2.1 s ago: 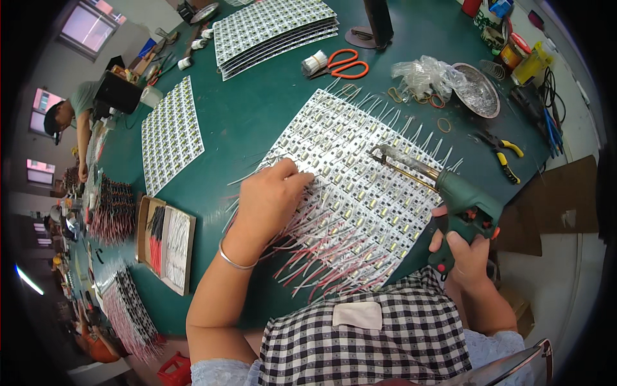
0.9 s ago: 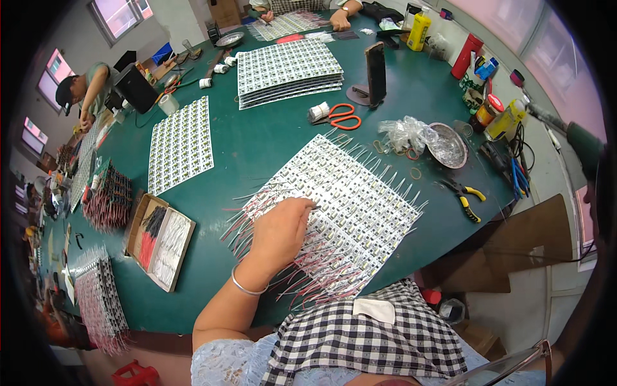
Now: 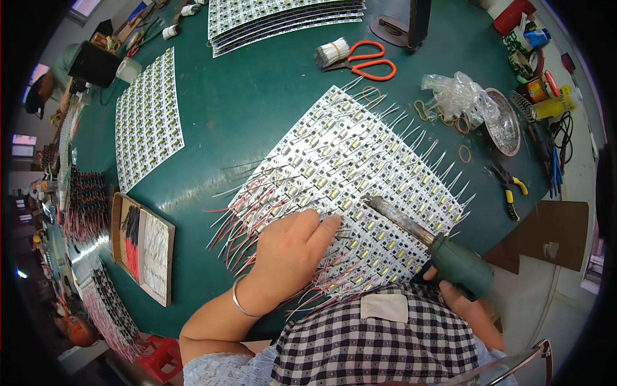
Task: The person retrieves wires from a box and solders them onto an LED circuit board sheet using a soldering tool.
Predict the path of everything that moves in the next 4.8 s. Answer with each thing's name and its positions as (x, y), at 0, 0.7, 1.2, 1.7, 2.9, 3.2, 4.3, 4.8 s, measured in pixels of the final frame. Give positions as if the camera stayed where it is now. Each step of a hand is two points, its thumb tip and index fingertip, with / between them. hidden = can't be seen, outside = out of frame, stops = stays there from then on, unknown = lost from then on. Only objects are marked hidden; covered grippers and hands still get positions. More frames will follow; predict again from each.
green soldering gun: (455, 262) (448, 273) (441, 272) (454, 272) (443, 282) (442, 282) (452, 289) (442, 291)
few thin dark wires: (338, 233) (348, 241) (350, 239) (345, 236) (350, 256) (350, 256) (363, 258) (363, 257)
left hand: (320, 239)/(332, 219) (331, 238)/(343, 227) (332, 239)/(341, 226) (328, 236)/(341, 227) (330, 255)/(346, 244) (330, 255)/(347, 243) (348, 256)/(363, 247) (342, 255)/(358, 246)
right hand: (434, 282)/(431, 265) (428, 289)/(434, 263) (430, 284)/(432, 260) (436, 279)/(434, 266) (430, 297)/(429, 273) (429, 300)/(432, 271) (438, 302)/(437, 286) (429, 302)/(431, 281)

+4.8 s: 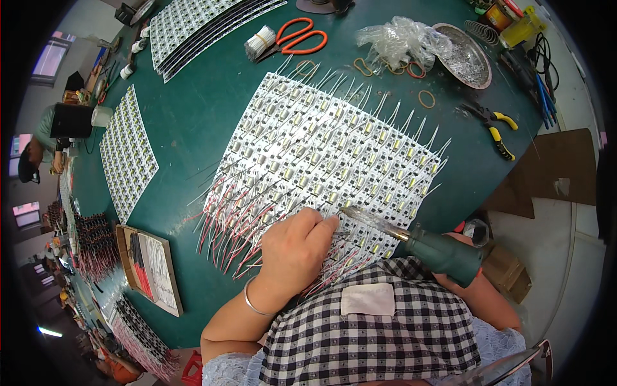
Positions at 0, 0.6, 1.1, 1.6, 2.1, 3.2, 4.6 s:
green soldering gun: (439, 254) (459, 255) (448, 260) (444, 261) (469, 257) (447, 271) (444, 259)
few thin dark wires: (339, 234) (328, 235) (351, 238) (351, 239) (339, 238) (355, 242) (348, 238)
left hand: (319, 235)/(330, 223) (314, 240)/(326, 228) (336, 240)/(345, 227) (330, 239)/(343, 228) (331, 243)/(339, 226) (340, 244)/(354, 233) (333, 236)/(344, 227)
right hand: (427, 269)/(422, 245) (442, 270)/(438, 251) (435, 277)/(434, 256) (433, 269)/(428, 257) (451, 266)/(451, 255) (435, 282)/(432, 266) (436, 277)/(432, 253)

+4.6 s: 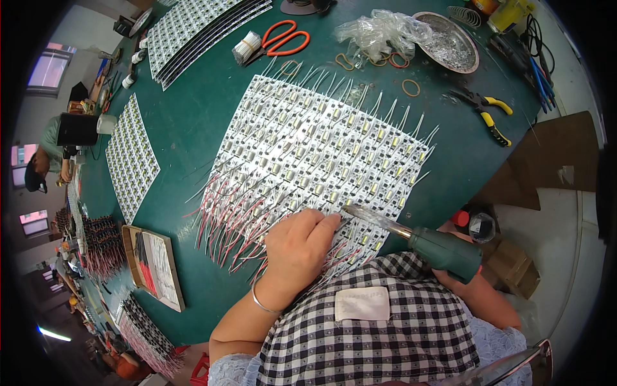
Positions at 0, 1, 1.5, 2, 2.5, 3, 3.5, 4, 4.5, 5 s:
green soldering gun: (440, 251) (480, 255) (461, 261) (453, 260) (470, 260) (465, 268) (460, 272) (476, 263) (479, 264) (479, 214)
left hand: (323, 228)/(333, 219) (330, 239)/(340, 225) (352, 239)/(358, 231) (350, 240)/(358, 232) (349, 240)/(360, 234) (365, 243)/(372, 235) (361, 243)/(374, 238) (362, 242)/(374, 238) (337, 255)/(347, 248) (124, 276)/(123, 277)
right hand: (432, 270)/(427, 245) (459, 266)/(455, 254) (451, 278)/(444, 254) (442, 277)/(442, 258) (455, 275)/(452, 258) (452, 284)/(452, 266) (450, 283)/(448, 268) (461, 273)/(454, 264) (463, 277)/(457, 263) (465, 240)/(454, 215)

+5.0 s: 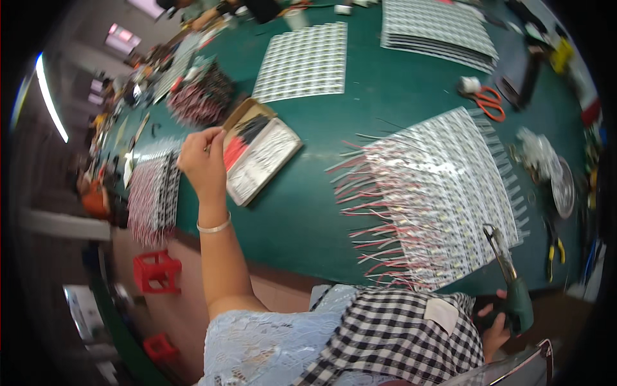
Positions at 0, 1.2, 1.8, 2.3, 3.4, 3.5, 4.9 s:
green soldering gun: (516, 299) (518, 287) (517, 286) (517, 283) (519, 262) (519, 260) (523, 188)
bunch of white wires: hidden hidden (262, 131) (292, 163) (370, 195) (385, 209) (457, 219)
left hand: (225, 134)/(222, 134) (268, 144)/(268, 140) (267, 136)/(264, 128) (291, 163)/(292, 154) (363, 197)/(371, 189) (383, 215)/(392, 207) (466, 215)/(457, 217)
right hand: (498, 311)/(500, 292) (502, 299)/(508, 279) (499, 297)/(509, 277) (500, 297)/(510, 274) (506, 278)/(504, 257) (504, 271)/(500, 250) (518, 217)/(507, 182)

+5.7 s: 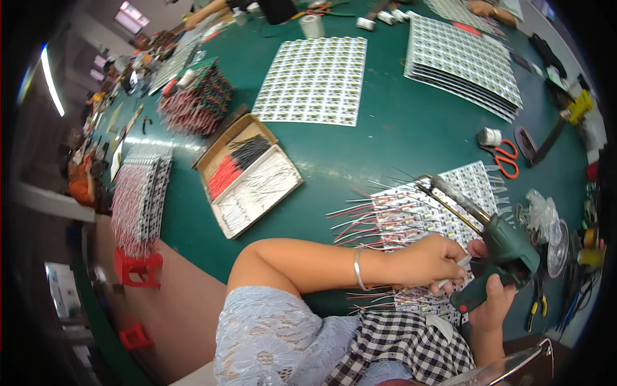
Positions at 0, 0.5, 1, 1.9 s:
green soldering gun: (505, 248) (492, 252) (569, 231) (479, 245)
bunch of white wires: (456, 268) (438, 270) (424, 187) (418, 188)
left hand: (462, 276)/(462, 281) (448, 270)/(453, 269) (410, 179)/(419, 180) (407, 183)/(415, 186)
right hand: (495, 278)/(491, 238) (482, 276)/(476, 250) (560, 252)/(559, 225) (466, 268)/(471, 252)

